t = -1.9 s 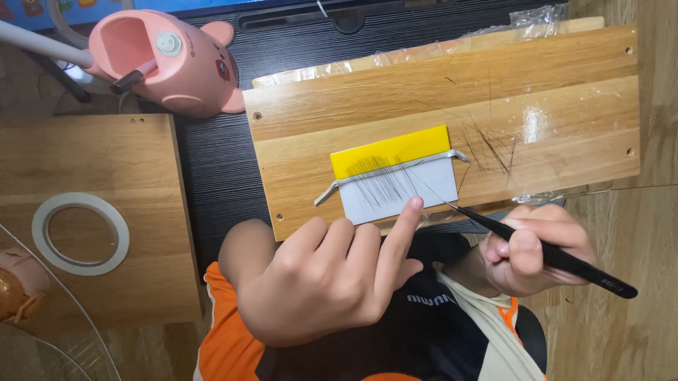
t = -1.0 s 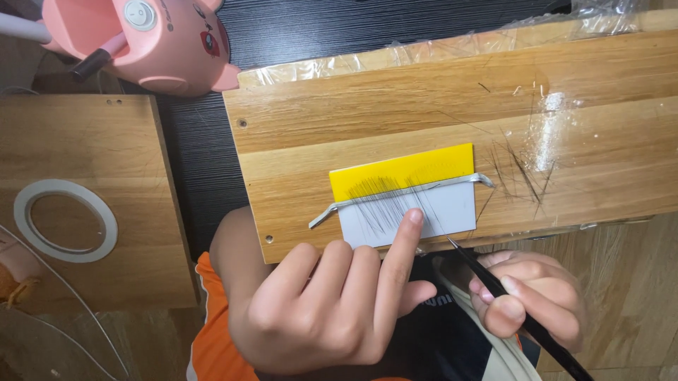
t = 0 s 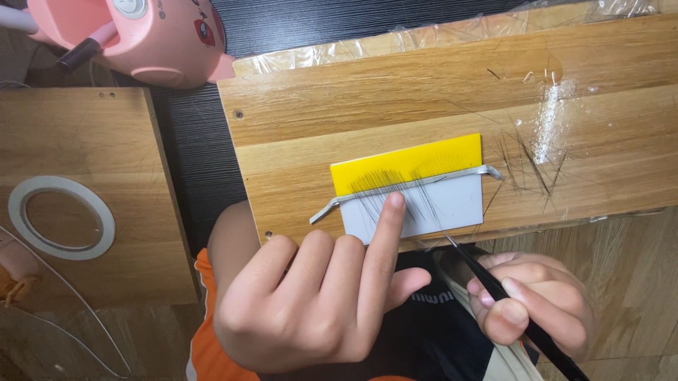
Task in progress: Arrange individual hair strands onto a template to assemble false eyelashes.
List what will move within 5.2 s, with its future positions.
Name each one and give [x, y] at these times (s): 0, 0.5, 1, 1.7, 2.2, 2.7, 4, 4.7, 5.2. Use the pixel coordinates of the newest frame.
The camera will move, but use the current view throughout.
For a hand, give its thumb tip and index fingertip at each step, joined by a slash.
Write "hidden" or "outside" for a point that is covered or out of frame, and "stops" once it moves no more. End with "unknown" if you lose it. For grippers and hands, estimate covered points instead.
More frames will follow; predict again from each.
black tweezers: [519, 311] [524, 313] [523, 316] [520, 314] [518, 316] [516, 312] [546, 305] [577, 266] [600, 272]
left hand: [428, 278]/[391, 192] [426, 282]/[392, 194] [426, 276]/[395, 190] [427, 266]/[399, 178] [424, 263]/[400, 177] [425, 265]/[396, 180] [423, 271]/[406, 192] [387, 293]/[371, 214] [383, 303]/[368, 230]
right hand: [503, 308]/[522, 294] [510, 306]/[525, 295] [507, 305]/[520, 291] [504, 300]/[517, 283] [507, 306]/[514, 287] [498, 294]/[510, 279] [541, 296]/[535, 281] [560, 260]/[574, 237] [591, 267]/[591, 245]

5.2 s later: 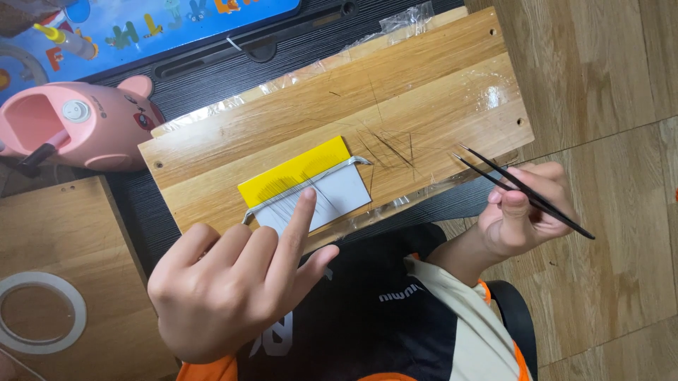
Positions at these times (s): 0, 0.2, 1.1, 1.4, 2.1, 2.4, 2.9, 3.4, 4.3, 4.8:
black tweezers: [525, 194] [522, 197] [516, 204] [512, 207] [520, 221] [513, 219] [506, 220] [510, 223] [505, 224] [531, 221]
left hand: [337, 246]/[310, 191] [337, 250]/[312, 196] [335, 233]/[301, 180] [337, 231]/[306, 183] [350, 314]/[348, 266] [351, 316]/[347, 269] [348, 326]/[349, 275] [352, 323]/[350, 272] [354, 323]/[354, 271] [358, 331]/[355, 279]
right hand: [514, 190]/[513, 177] [507, 195]/[506, 183] [504, 199]/[505, 196] [499, 200]/[500, 202] [517, 217]/[512, 222] [504, 217]/[501, 217] [498, 208]/[492, 225] [505, 219]/[505, 218] [495, 220]/[501, 216] [526, 208]/[519, 220]

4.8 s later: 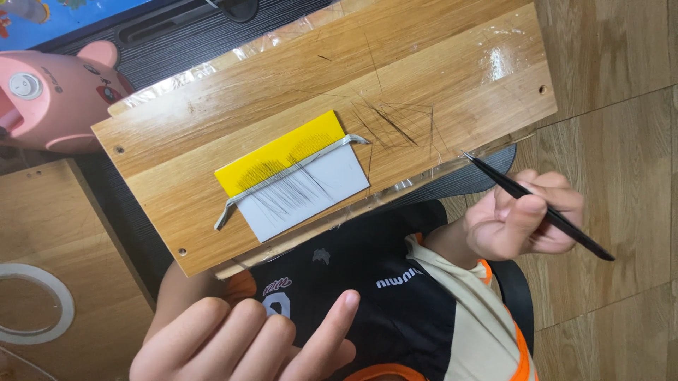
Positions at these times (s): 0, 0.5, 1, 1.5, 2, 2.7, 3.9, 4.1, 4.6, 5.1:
black tweezers: [539, 207] [533, 206] [527, 210] [523, 213] [511, 218] [523, 218] [521, 220] [516, 216] [523, 226] [516, 225]
left hand: [348, 342]/[344, 283] [344, 348]/[343, 282] [345, 338]/[344, 275] [346, 326]/[344, 264] [358, 313]/[343, 254] [357, 306]/[342, 249] [363, 291]/[346, 241] [365, 289]/[347, 240] [364, 291]/[349, 240] [369, 299]/[353, 247]
right hand: [536, 194]/[525, 205] [517, 195]/[516, 197] [517, 200]/[519, 199] [511, 206]/[514, 203] [503, 210]/[502, 210] [515, 212]/[515, 211] [513, 212]/[512, 213] [510, 211]/[510, 208] [517, 218]/[517, 218] [506, 216]/[509, 209]

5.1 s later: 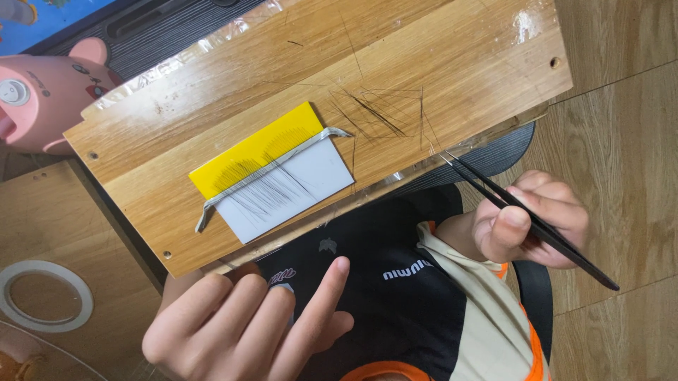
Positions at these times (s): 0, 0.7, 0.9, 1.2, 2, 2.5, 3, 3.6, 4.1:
black tweezers: [532, 221] [515, 232] [515, 231] [525, 237] [547, 245] [524, 212] [511, 212] [542, 217] [568, 17]
left hand: [351, 317]/[338, 257] [356, 310]/[342, 256] [356, 310]/[342, 256] [358, 307]/[342, 254] [349, 323]/[337, 260] [343, 320]/[333, 256] [355, 311]/[340, 253] [351, 329]/[340, 270] outside/[340, 303]
right hand: [520, 212]/[525, 202] [509, 217]/[513, 210] [509, 216]/[514, 210] [517, 223]/[521, 214] [548, 234]/[545, 237] [510, 210]/[518, 199] [497, 201]/[500, 193] [543, 207]/[530, 210] outside/[490, 46]

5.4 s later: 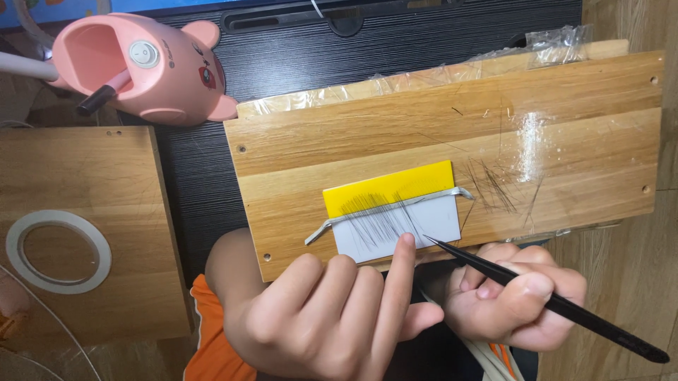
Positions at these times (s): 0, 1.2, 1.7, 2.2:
black tweezers: [546, 297] [558, 264] [561, 253] [559, 264]
left hand: [440, 317]/[402, 237] [439, 300]/[399, 222] [443, 294]/[401, 214] [441, 289]/[401, 211]
right hand: [542, 280]/[514, 278] [558, 241]/[522, 252] [560, 230]/[518, 239] [566, 246]/[525, 251]

